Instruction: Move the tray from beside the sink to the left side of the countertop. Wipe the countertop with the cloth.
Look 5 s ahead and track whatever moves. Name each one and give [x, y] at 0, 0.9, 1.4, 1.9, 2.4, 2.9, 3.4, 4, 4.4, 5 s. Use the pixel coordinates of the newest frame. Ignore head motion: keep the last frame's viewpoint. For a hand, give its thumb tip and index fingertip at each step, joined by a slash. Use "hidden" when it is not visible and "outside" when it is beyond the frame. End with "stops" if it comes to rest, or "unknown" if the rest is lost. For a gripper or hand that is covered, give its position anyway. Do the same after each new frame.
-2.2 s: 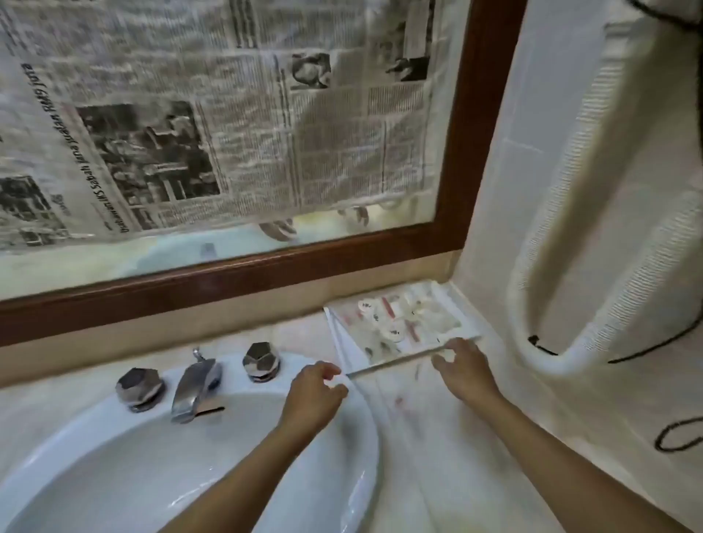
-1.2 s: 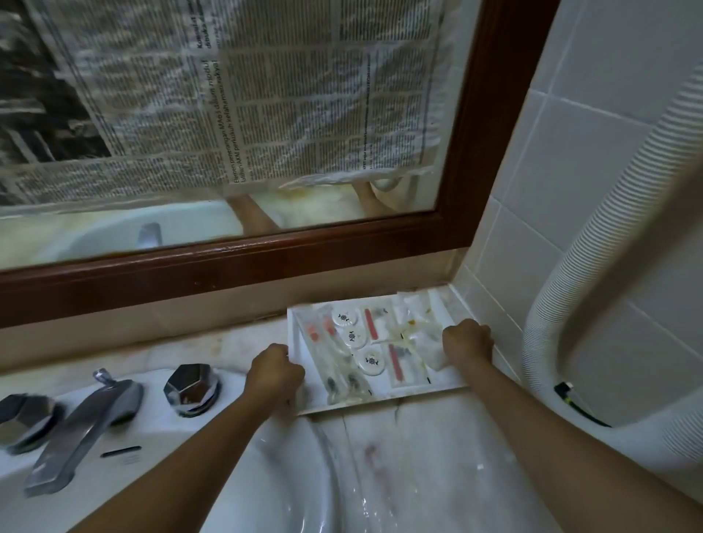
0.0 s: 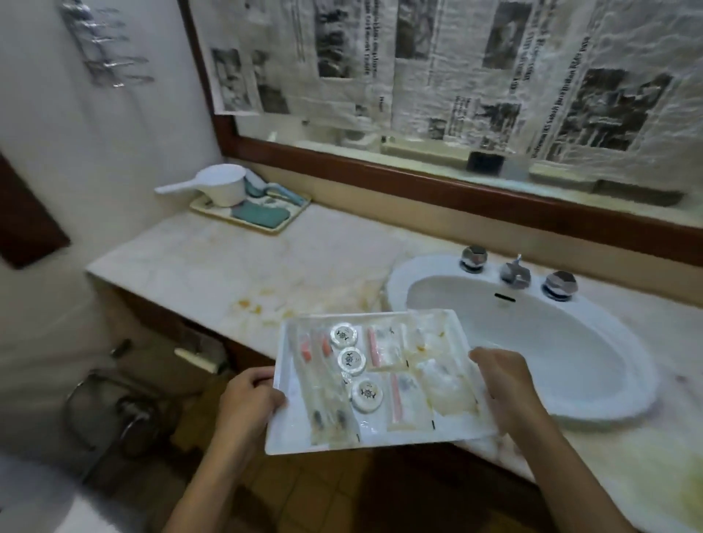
white tray of toiletries: [379, 380] [161, 290] [153, 261] [151, 256] stops
green cloth: [260, 214] [260, 214] [260, 214] [260, 214] [256, 212] [266, 218] [264, 218] [321, 283] [322, 283] [330, 267]
left hand: [282, 401]/[283, 375] [90, 329]/[81, 317] [112, 288]/[109, 286] [119, 278]/[109, 275] [194, 255]/[201, 246] [221, 269]/[227, 262] [217, 266]/[225, 270] [219, 261]/[224, 251] [261, 248]/[272, 244] [264, 253]/[275, 245]
right hand: [472, 354]/[469, 365] [209, 247]/[223, 253] [181, 223]/[192, 230] [179, 220]/[190, 221] [238, 208]/[249, 203] [251, 218]/[256, 214] [253, 217]/[253, 211] [303, 280]/[315, 279] [291, 269]/[297, 257] [306, 253]/[314, 241]

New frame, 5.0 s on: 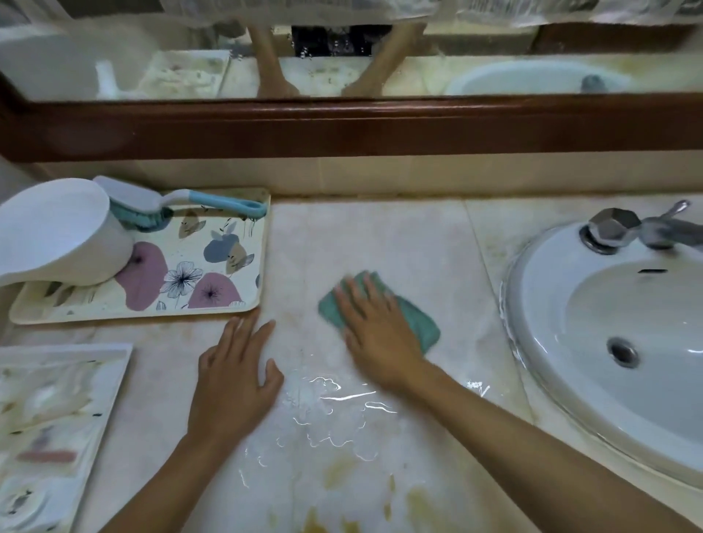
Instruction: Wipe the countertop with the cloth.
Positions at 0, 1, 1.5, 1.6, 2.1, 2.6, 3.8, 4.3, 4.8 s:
green cloth: [379, 315] [409, 302] [341, 399] [336, 356] [282, 434] [241, 438] [353, 460] [468, 400] [384, 361]
left hand: [271, 365]/[271, 327] [267, 361]/[269, 325] [134, 509]/[149, 463] [139, 511]/[152, 466] [117, 522]/[146, 488] [125, 532]/[144, 475] outside/[178, 508] [304, 369]/[309, 339] [308, 357]/[310, 326]
right hand: [347, 326]/[341, 289] [372, 298]/[373, 266] [307, 436]/[283, 395] [295, 375]/[287, 334] [243, 489]/[216, 448] [186, 482]/[172, 430] [309, 483]/[318, 422] [435, 393]/[453, 353] [351, 373]/[357, 331]

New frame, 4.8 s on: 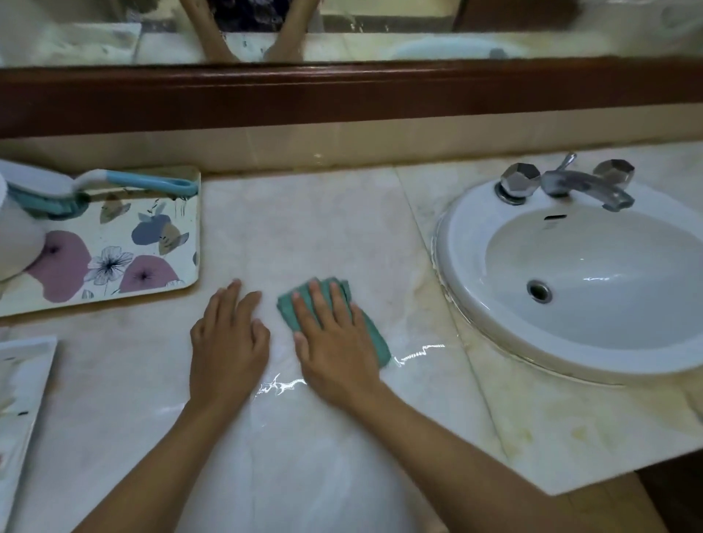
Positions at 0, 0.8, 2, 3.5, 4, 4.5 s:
green cloth: [332, 322] [416, 300] [544, 431] outside outside outside
left hand: [254, 325]/[255, 296] [259, 325]/[254, 298] [376, 369]/[377, 340] [602, 332]/[591, 330] [606, 333]/[599, 338] [692, 318]/[685, 311]
right hand: [300, 334]/[302, 295] [387, 286]/[405, 258] [506, 422]/[516, 376] outside outside outside

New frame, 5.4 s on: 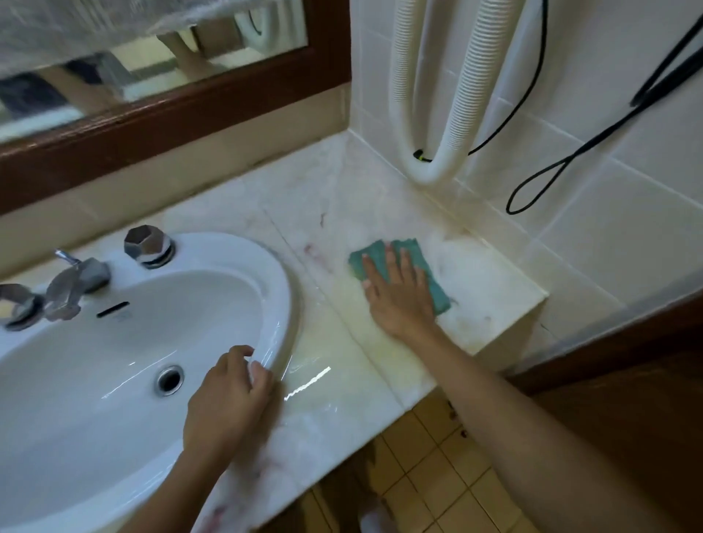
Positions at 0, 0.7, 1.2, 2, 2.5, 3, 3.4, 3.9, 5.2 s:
green cloth: [399, 277] [389, 287] [360, 389] [400, 301] [471, 255] [447, 270] [401, 266] [314, 173] [380, 222]
left hand: [253, 364]/[251, 351] [247, 363]/[248, 353] [247, 367]/[250, 363] [285, 291]/[261, 277] [295, 289]/[264, 276] [295, 288]/[264, 273] [293, 285]/[263, 269] [288, 284]/[259, 269] [276, 289]/[263, 272]
right hand: [369, 281]/[370, 253] [361, 289]/[364, 260] [342, 410]/[328, 371] [378, 324]/[365, 291] [446, 258]/[443, 234] [419, 266]/[428, 239] [382, 281]/[370, 255] [289, 177]/[289, 161] [361, 232]/[352, 211]

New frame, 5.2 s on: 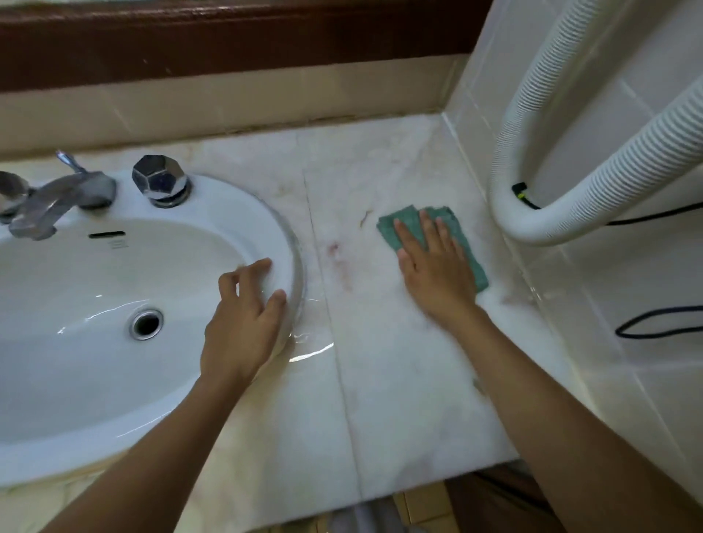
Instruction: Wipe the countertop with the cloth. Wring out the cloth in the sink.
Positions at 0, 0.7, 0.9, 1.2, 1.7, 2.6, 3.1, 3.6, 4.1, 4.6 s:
green cloth: [432, 248] [457, 300] [358, 335] [398, 353] [352, 395] outside outside outside outside outside
left hand: [275, 290]/[269, 262] [276, 290]/[267, 263] [277, 290]/[268, 263] [247, 341]/[240, 314] outside/[51, 521] outside outside outside outside outside
right hand: [405, 252]/[404, 222] [425, 290]/[439, 259] [320, 343]/[330, 301] [366, 364]/[363, 319] [309, 394]/[322, 346] outside/[25, 518] outside outside outside outside

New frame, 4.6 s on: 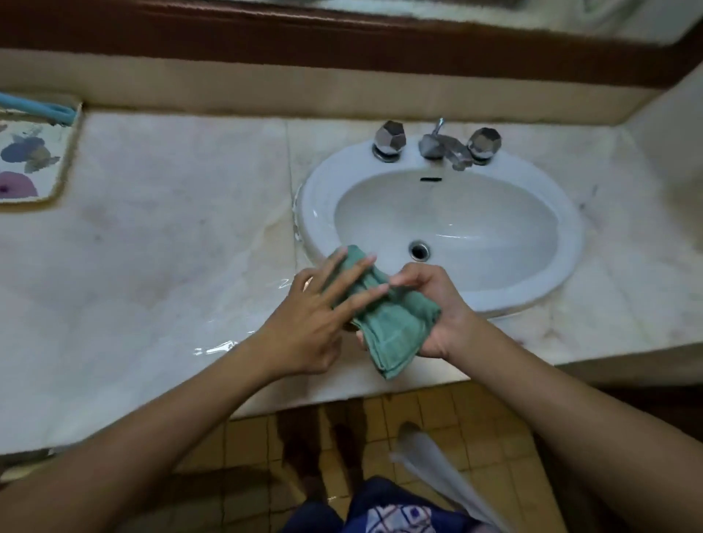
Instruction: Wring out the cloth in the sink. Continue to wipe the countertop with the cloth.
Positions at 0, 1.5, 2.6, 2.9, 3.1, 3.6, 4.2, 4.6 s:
green cloth: [384, 311] [484, 217] [553, 287] [595, 325] [648, 298] [658, 265] [643, 174] [601, 220]
left hand: [334, 339]/[382, 278] [479, 244]/[480, 231] [523, 275]/[520, 266] [551, 302]/[583, 287] [579, 277]/[586, 241] [595, 227]/[571, 197] [593, 217]/[563, 192] [584, 213]/[562, 193]
right hand: [384, 283]/[346, 273] [488, 219]/[483, 214] [542, 279]/[535, 296] [604, 291]/[582, 316] [661, 285]/[642, 280] [638, 260]/[623, 252] [625, 166]/[627, 157] [587, 226]/[573, 208]

